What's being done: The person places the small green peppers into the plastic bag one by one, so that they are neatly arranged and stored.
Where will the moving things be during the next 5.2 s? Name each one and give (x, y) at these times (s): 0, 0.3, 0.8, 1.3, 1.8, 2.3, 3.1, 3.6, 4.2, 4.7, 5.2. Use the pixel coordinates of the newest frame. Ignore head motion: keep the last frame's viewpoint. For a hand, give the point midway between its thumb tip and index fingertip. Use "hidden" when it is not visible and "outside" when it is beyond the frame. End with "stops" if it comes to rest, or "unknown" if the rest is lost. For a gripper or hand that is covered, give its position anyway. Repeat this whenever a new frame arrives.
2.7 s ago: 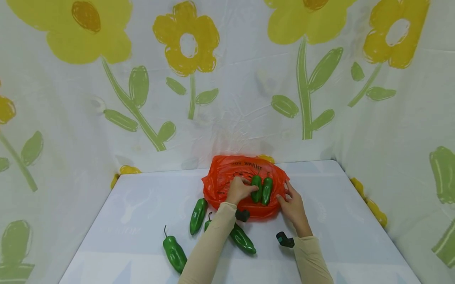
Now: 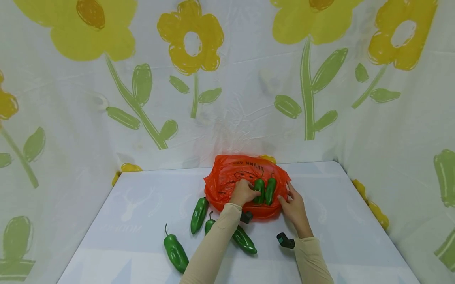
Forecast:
left hand: (257, 193) (257, 193) (254, 191) (251, 180) (241, 179) (222, 181) (181, 198) (165, 210) (159, 223) (159, 234) (164, 243)

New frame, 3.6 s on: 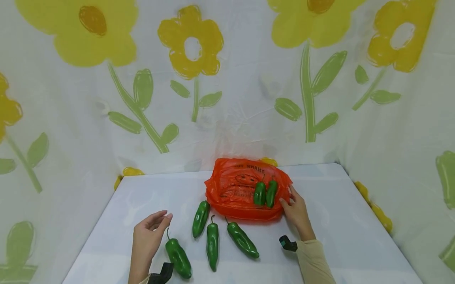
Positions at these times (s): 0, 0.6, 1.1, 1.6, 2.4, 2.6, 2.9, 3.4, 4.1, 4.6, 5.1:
small green pepper: (178, 258) (178, 258) (178, 258) (178, 258) (177, 260) (178, 259) (177, 260) (178, 256) (180, 251) (185, 242) (188, 236)
left hand: (167, 213) (161, 226) (161, 238) (165, 247) (170, 250) (170, 250) (170, 250) (171, 245) (176, 237) (180, 230) (184, 224)

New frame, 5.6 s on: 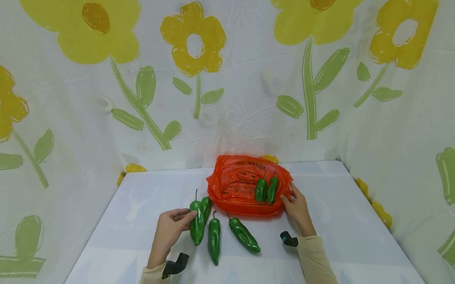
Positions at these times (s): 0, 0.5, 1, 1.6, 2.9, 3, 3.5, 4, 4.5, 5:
small green pepper: (197, 222) (202, 215) (207, 208) (212, 201) (225, 187) (226, 186) (231, 183) (236, 179) (242, 178) (245, 179)
left hand: (192, 211) (197, 204) (203, 199) (208, 192) (222, 178) (223, 177) (229, 174) (234, 171) (239, 170) (243, 173)

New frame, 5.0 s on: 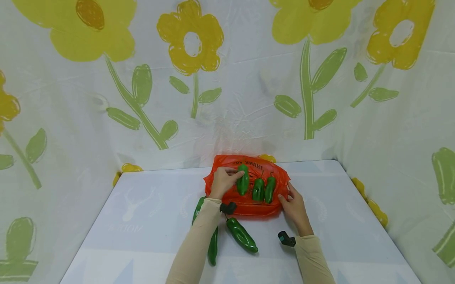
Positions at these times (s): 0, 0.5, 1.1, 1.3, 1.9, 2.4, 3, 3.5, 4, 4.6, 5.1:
small green pepper: (243, 179) (246, 183) (247, 187) (248, 189) stops
left hand: (240, 172) (244, 176) (246, 180) (246, 182) (247, 184) (249, 186) (249, 189) (246, 182) (237, 175) (217, 176) (205, 179)

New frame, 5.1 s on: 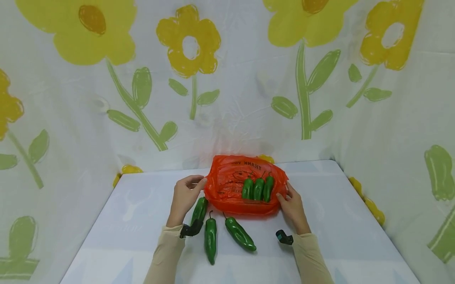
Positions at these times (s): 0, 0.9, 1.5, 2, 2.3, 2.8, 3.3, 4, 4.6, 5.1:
small green pepper: (199, 213) (199, 213) (199, 213) (199, 213) (199, 213) (197, 211) (197, 212) (190, 212) (186, 209) (185, 206)
left hand: (204, 179) (190, 193) (188, 203) (191, 209) (193, 210) (195, 214) (194, 216) (187, 216) (183, 213) (181, 209)

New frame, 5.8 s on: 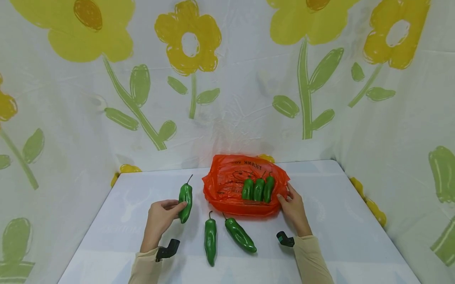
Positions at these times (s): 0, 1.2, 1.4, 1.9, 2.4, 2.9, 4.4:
small green pepper: (185, 203) (195, 194) (198, 192) (205, 188) (213, 185) (219, 183) (236, 182)
left hand: (181, 204) (191, 194) (193, 193) (202, 189) (210, 186) (217, 184) (234, 185)

